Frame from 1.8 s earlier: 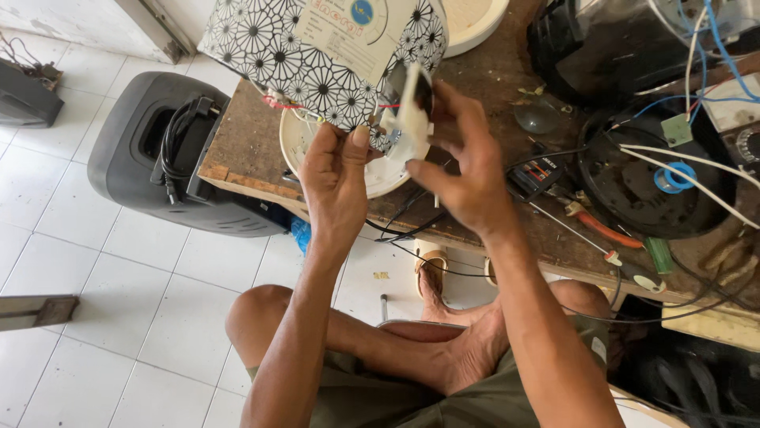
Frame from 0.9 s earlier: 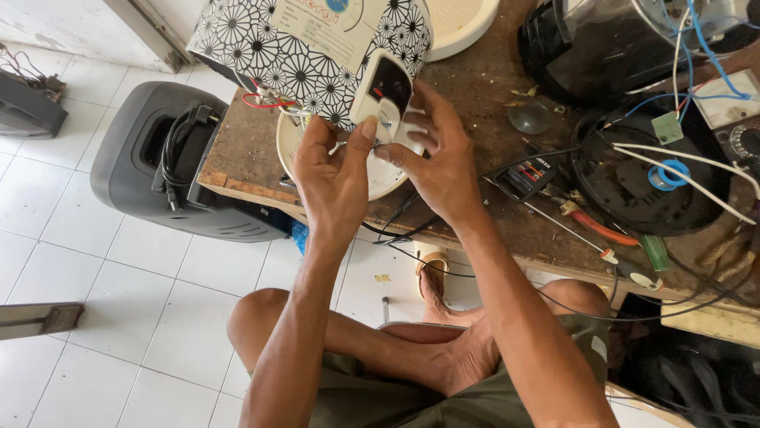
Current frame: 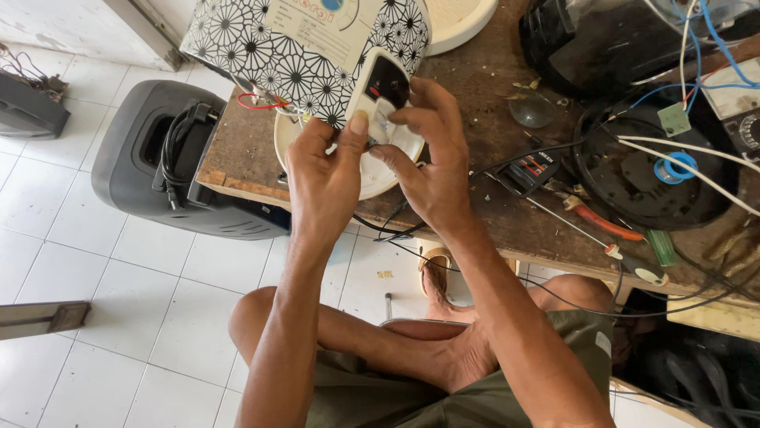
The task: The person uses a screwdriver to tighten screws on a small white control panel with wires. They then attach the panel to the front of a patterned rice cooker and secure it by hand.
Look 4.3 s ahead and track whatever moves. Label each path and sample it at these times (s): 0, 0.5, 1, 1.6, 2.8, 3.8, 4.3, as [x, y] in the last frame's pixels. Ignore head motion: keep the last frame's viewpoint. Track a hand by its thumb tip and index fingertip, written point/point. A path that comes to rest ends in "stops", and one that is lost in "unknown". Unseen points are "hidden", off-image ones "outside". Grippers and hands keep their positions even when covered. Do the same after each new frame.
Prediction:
small white control panel: [379, 94] [378, 90] [376, 74] [377, 62] [378, 63] [442, 122] [441, 129]
left hand: [362, 117]/[346, 156] [371, 118]/[350, 148] [361, 100]/[338, 140] [347, 91]/[342, 107] [356, 95]/[348, 114] [346, 113]/[353, 106] [347, 117]/[354, 109]
right hand: [375, 146]/[392, 115] [373, 145]/[412, 70] [377, 134]/[408, 67] [389, 111]/[391, 98] [385, 117]/[394, 91] [488, 84]/[461, 75] [439, 136]/[440, 95]

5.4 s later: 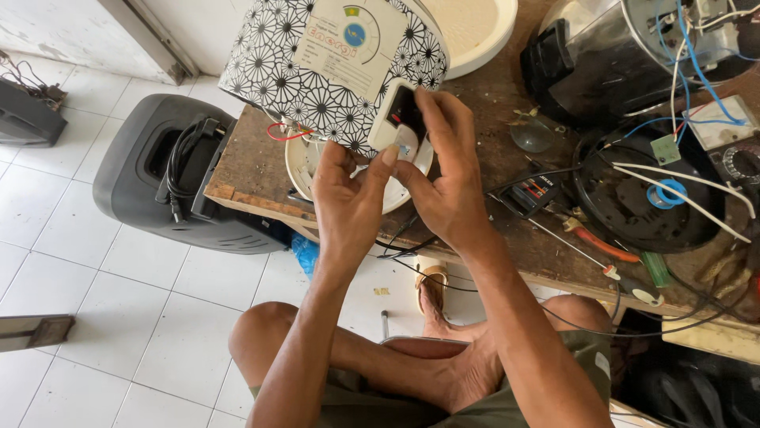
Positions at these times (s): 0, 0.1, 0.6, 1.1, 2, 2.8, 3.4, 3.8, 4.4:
black-and-white patterned rice cooker: [332, 69] [333, 70] [330, 67] [338, 67] [331, 72] [318, 79] [320, 76] [317, 82] [314, 87]
small white control panel: [401, 120] [400, 118] [397, 116] [399, 120] [381, 128] [356, 136] [358, 135] [352, 144] [349, 152]
left hand: [386, 155]/[370, 144] [386, 152]/[372, 144] [381, 143]/[367, 136] [405, 149]/[365, 129] [392, 169]/[373, 183] [383, 165]/[350, 158] [371, 165]/[349, 159] [375, 148]/[303, 135] [372, 149]/[313, 133]
right hand: [387, 160]/[422, 90] [386, 159]/[419, 91] [382, 162]/[419, 88] [416, 135]/[428, 109] [406, 141]/[427, 63] [398, 135]/[411, 82] [405, 134]/[419, 104] [390, 143]/[407, 96] [382, 155]/[402, 97]

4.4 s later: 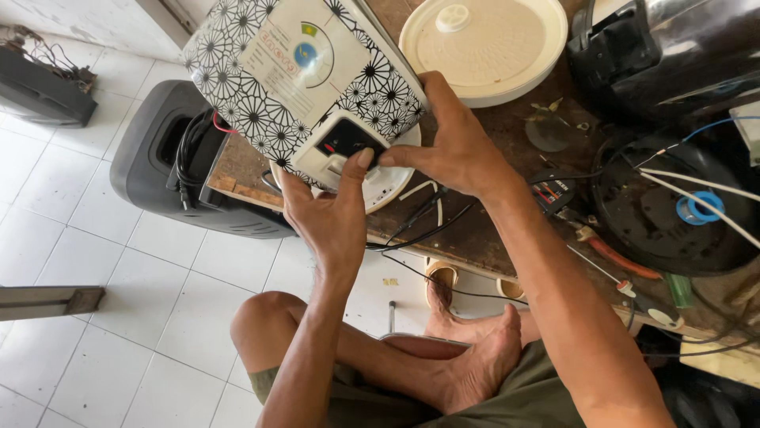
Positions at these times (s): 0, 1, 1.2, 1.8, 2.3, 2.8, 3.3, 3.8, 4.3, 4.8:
black-and-white patterned rice cooker: [303, 83] [313, 78] [315, 81] [314, 79] [313, 89] [313, 95] [306, 90] [308, 78] [311, 73] [314, 85]
small white control panel: [341, 152] [355, 146] [362, 147] [365, 145] [354, 166] [359, 172] [345, 164] [338, 153] [347, 143] [351, 155]
left hand: [364, 150]/[302, 133] [340, 184]/[336, 173] [349, 188]/[346, 179] [355, 184]/[347, 188] [346, 184]/[335, 175] [369, 192]/[343, 176] [380, 187]/[351, 179] [390, 169]/[372, 150] [387, 176]/[386, 162] [384, 180]/[389, 179]
right hand: [376, 156]/[402, 92] [369, 167]/[397, 134] [375, 172]/[394, 145] [378, 180]/[369, 165] [404, 174]/[417, 153] [402, 166]/[464, 86] [393, 161]/[410, 108] [385, 152]/[406, 96] [370, 173]/[415, 110] [337, 198]/[395, 153]

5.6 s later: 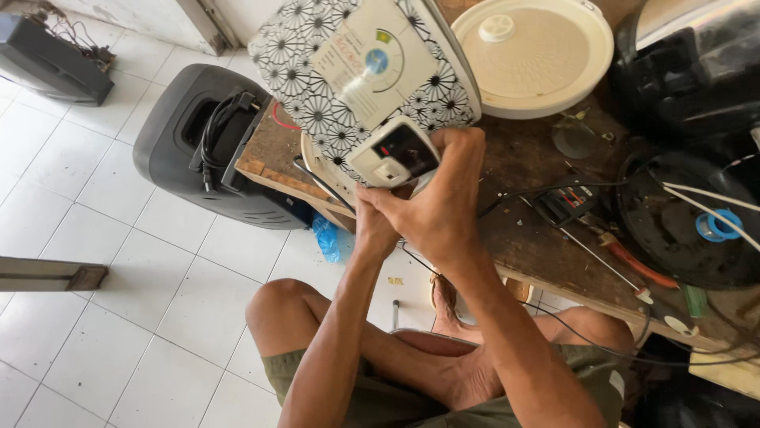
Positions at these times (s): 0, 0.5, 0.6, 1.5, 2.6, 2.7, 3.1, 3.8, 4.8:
small white control panel: [394, 156] [395, 145] [396, 151] [404, 151] [414, 155] [412, 163] [396, 155] [386, 180] [375, 184]
left hand: [414, 176]/[415, 163] [417, 188]/[418, 175] [413, 190]/[409, 173] [354, 168]/[363, 180] [361, 176]/[372, 186] [357, 177]/[369, 186] [339, 170]/[355, 178] [416, 202]/[359, 189] [407, 191]/[345, 175]
right hand: [363, 188]/[432, 142] [423, 165]/[442, 144] [430, 164]/[441, 147] [464, 124]/[420, 138] [390, 199]/[446, 119] [387, 198]/[444, 123] [415, 188]/[456, 132] [439, 159]/[460, 109] [423, 176]/[450, 128]

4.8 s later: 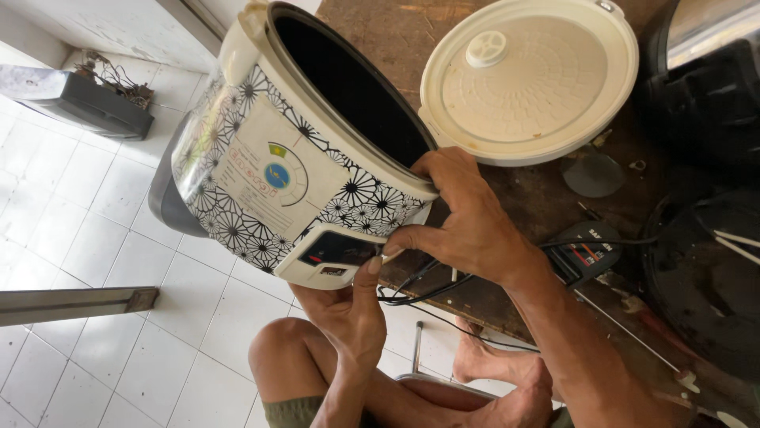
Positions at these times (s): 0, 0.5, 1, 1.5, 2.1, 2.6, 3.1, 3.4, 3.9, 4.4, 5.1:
black-and-white patterned rice cooker: [303, 149] [297, 145] [306, 152] [303, 153] [296, 142] [297, 130] [302, 135] [302, 133] [301, 135] [290, 140] [307, 129]
small white control panel: [332, 257] [336, 240] [334, 258] [338, 261] [338, 239] [333, 218] [339, 229] [326, 227] [331, 226] [335, 215] [349, 218]
left hand: [371, 260]/[307, 242] [363, 259]/[322, 236] [362, 267]/[341, 241] [370, 268]/[327, 249] [363, 268]/[350, 258] [355, 262]/[338, 244] [379, 250]/[362, 234] [371, 244]/[348, 220] [357, 251]/[348, 225] [337, 253]/[354, 256] [356, 248]/[354, 239]
right hand: [385, 247]/[414, 187] [397, 232]/[417, 145] [392, 243]/[409, 179] [387, 252]/[411, 189] [387, 238]/[416, 145] [384, 218]/[415, 117] [388, 236]/[414, 137] [382, 232]/[412, 151] [384, 226]/[414, 145] [360, 226]/[417, 135] [357, 278]/[343, 252]

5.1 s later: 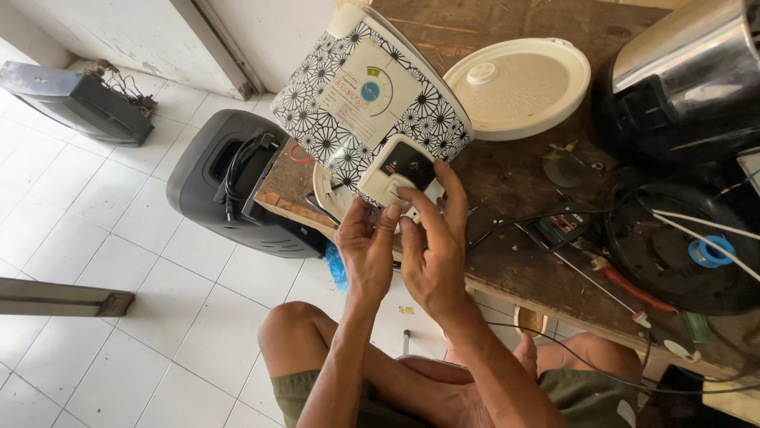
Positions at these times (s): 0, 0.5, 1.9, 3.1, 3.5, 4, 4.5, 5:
black-and-white patterned rice cooker: [370, 107] [371, 107] [374, 112] [385, 112] [406, 110] [413, 117] [415, 130] [408, 137]
small white control panel: [398, 174] [401, 176] [418, 180] [450, 169] [490, 130] [508, 131] [515, 145] [500, 164]
left hand: [396, 204]/[392, 199] [399, 213]/[399, 221] [397, 206]/[386, 204] [289, 149]/[284, 123] [331, 184]/[311, 156] [338, 194]/[318, 161] [340, 197]/[309, 152] [404, 236]/[362, 99]
right hand: [405, 215]/[398, 192] [381, 202]/[425, 142] [421, 215]/[452, 163] [444, 208]/[477, 155] [485, 171]/[493, 114] [503, 171]/[496, 129] [490, 189]/[487, 166] [534, 121]/[528, 94]

